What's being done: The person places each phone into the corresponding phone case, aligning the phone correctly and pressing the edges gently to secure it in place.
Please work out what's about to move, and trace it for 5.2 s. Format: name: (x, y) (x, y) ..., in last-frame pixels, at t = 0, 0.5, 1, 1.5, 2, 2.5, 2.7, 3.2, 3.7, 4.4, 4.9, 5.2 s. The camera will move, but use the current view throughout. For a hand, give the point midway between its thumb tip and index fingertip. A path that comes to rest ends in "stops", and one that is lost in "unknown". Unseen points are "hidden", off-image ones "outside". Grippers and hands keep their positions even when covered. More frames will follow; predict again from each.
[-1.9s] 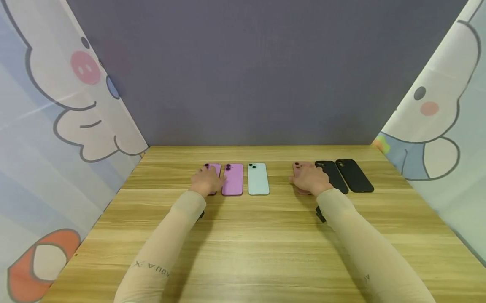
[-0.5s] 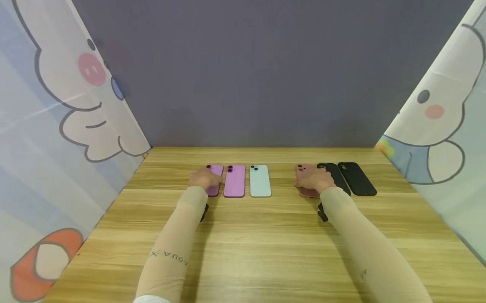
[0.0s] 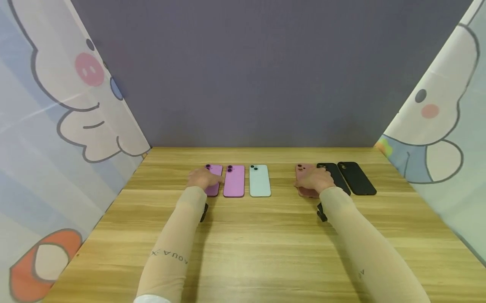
purple phone: (213, 181) (211, 181) (210, 180) (211, 179) (212, 179) (214, 179) (214, 179) (216, 178) (220, 177) (230, 175) (234, 175) (237, 175)
pink phone case: (308, 180) (308, 180) (308, 180) (308, 181) (307, 181) (303, 181) (302, 181) (299, 180) (296, 179) (294, 178) (292, 177) (289, 176)
left hand: (209, 179) (207, 178) (206, 182) (203, 179) (202, 177) (203, 180) (203, 180) (205, 178) (211, 178) (220, 176) (225, 176) (229, 175)

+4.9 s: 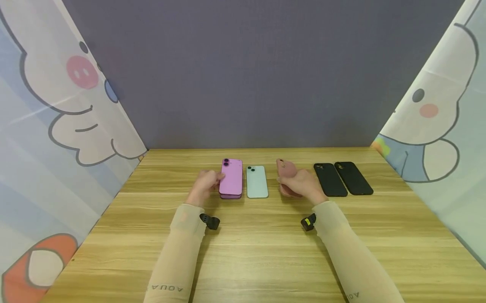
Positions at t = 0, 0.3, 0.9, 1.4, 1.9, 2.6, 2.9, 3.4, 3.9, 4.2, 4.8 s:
purple phone: (231, 177) (234, 177) (239, 173) (242, 174) (244, 173) (245, 173) (246, 172) (247, 172) (248, 172) stops
pink phone case: (289, 178) (286, 177) (282, 174) (280, 171) (277, 168) (274, 166) (272, 166) (269, 167) (267, 167) stops
left hand: (222, 178) (226, 177) (231, 174) (234, 174) (236, 173) (237, 173) (238, 172) (239, 172) (240, 172) stops
right hand: (285, 183) (283, 182) (280, 179) (276, 174) (272, 173) (271, 169) (268, 168) (265, 170) (263, 170) stops

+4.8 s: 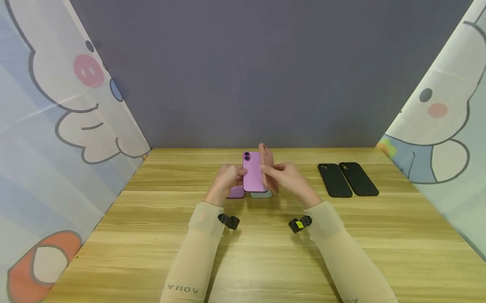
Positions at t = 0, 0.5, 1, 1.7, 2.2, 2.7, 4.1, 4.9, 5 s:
left hand: (247, 172) (249, 173) (250, 173) (253, 171) (253, 171) (254, 171) (257, 171) stops
right hand: (263, 169) (263, 169) (263, 169) (263, 170) (263, 170) (263, 170) (267, 172) (275, 171) (275, 170)

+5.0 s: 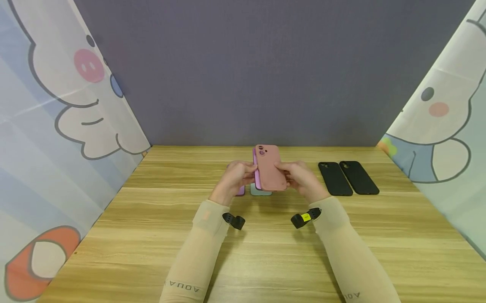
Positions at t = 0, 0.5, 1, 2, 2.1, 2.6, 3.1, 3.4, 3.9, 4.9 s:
pink phone case: (270, 167) (270, 168) (269, 168) (268, 168) (267, 168) (265, 167) (260, 162) stops
left hand: (259, 168) (258, 168) (260, 168) (260, 168) (259, 168) (258, 166) (253, 161) (252, 160) (251, 161) (246, 154)
right hand: (275, 168) (274, 168) (273, 168) (272, 168) (272, 168) (271, 168) (268, 175) (268, 177) (269, 178) (273, 181)

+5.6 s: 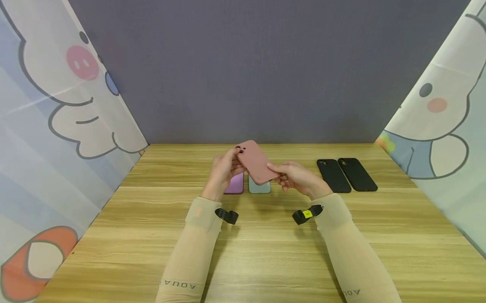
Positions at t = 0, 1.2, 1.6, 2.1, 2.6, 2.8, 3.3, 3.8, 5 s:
right hand: (269, 173) (273, 162) (273, 164) (273, 166) (274, 166) (274, 165) (275, 164) (274, 163) (275, 171)

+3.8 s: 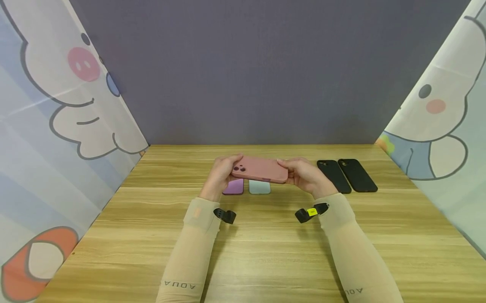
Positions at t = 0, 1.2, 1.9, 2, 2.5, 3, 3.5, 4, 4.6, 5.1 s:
pink phone case: (260, 169) (256, 163) (255, 163) (255, 163) (260, 162) stops

